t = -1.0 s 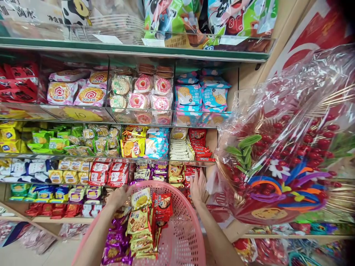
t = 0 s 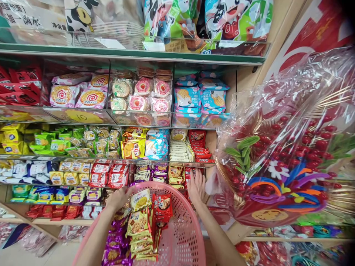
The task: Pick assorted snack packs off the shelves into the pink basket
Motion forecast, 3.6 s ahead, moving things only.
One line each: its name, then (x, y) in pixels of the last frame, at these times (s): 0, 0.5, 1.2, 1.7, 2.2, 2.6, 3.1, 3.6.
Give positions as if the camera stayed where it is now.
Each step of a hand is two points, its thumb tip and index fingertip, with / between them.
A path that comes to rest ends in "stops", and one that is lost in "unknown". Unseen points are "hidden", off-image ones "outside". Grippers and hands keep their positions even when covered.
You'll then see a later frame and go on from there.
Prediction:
right hand: (191, 180)/(191, 170) (190, 180)/(189, 167) (191, 182)/(186, 169) (189, 181)/(187, 167) (188, 177)/(189, 166) (185, 176)/(189, 166) (185, 171)/(190, 165) (184, 183)/(189, 172)

